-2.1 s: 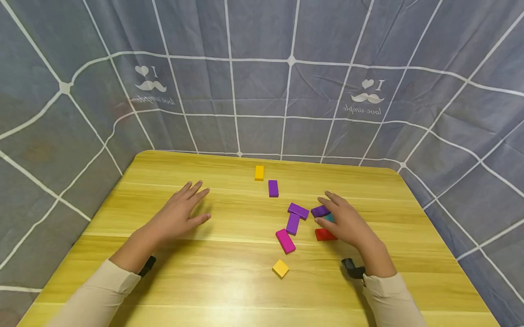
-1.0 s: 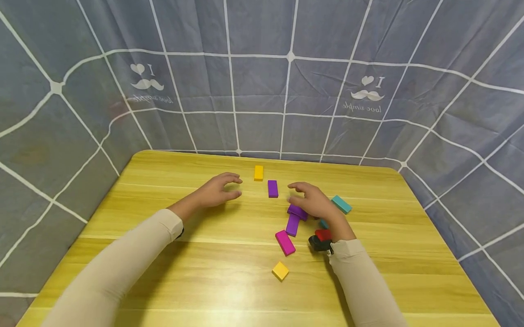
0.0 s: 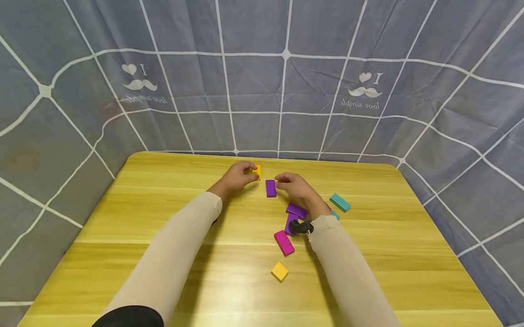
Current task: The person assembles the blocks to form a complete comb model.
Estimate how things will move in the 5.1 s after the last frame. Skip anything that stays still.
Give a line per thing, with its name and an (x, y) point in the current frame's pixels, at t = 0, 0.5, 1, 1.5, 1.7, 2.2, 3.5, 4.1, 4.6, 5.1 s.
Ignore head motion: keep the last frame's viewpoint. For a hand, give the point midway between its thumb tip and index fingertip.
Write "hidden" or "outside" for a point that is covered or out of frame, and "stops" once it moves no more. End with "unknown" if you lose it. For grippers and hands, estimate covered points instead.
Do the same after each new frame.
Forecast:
purple rectangular block: (271, 188) (271, 188) (271, 188) (272, 188) (272, 188) (268, 188) (260, 188) stops
right hand: (273, 182) (276, 183) (276, 183) (271, 185) (270, 185) (267, 184) (258, 185) stops

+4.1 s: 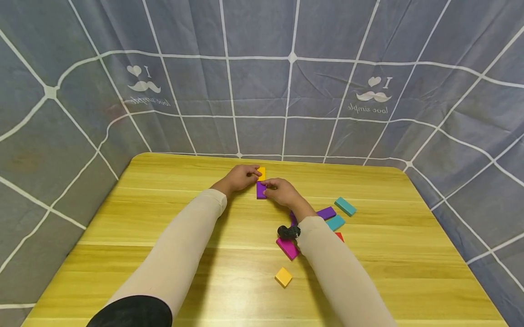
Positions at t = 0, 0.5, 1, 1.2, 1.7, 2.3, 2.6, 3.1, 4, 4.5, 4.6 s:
right hand: (259, 187) (259, 187) (260, 187) (260, 187) (260, 188) (261, 190) (261, 190) (261, 188) (271, 185) (281, 197) (284, 199)

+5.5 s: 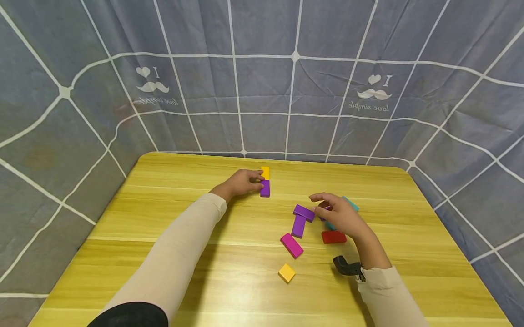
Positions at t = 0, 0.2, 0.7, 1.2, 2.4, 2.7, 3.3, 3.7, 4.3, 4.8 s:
purple rectangular block: (299, 226) (299, 226) (299, 226) (296, 222) (293, 222) (292, 223) (287, 218) (284, 216) (282, 212) (278, 206)
right hand: (308, 205) (307, 211) (302, 221) (297, 222) (291, 222) (290, 221) (285, 218) (282, 215) (280, 211) (277, 206)

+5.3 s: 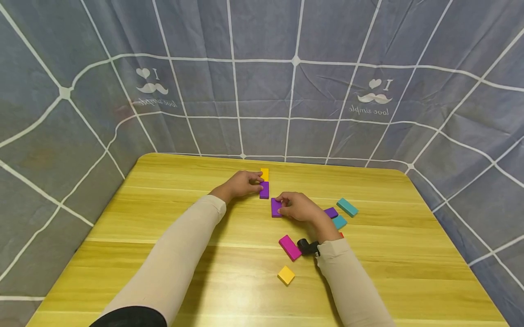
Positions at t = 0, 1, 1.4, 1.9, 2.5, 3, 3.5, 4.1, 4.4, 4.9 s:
purple rectangular block: (276, 208) (268, 208) stops
magenta rectangular block: (290, 248) (282, 250) (280, 251) stops
right hand: (275, 207) (266, 207) stops

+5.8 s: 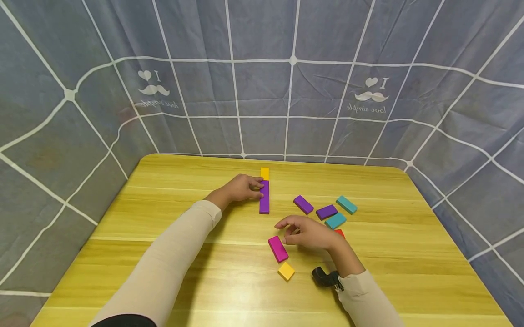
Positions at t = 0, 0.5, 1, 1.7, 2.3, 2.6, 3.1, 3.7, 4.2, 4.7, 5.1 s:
small yellow square block: (286, 271) (286, 271) (286, 271) (285, 273) (284, 273) (284, 273) (287, 271) (290, 269) (292, 262) (292, 255) (295, 248)
right hand: (276, 236) (276, 244) (282, 249) (285, 275) (284, 273) (283, 273) (286, 271) (288, 268) (291, 262) (290, 255) (293, 249)

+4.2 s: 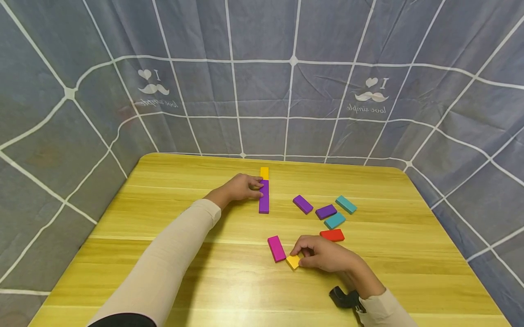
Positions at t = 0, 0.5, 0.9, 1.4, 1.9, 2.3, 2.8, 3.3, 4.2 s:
small yellow square block: (293, 262) (293, 254) (296, 247) (294, 239) (286, 231) (282, 227) (276, 223) (269, 220) (263, 214)
right hand: (293, 261) (292, 254) (295, 248) (292, 240) (285, 232) (280, 228) (274, 223) (269, 220) (262, 215)

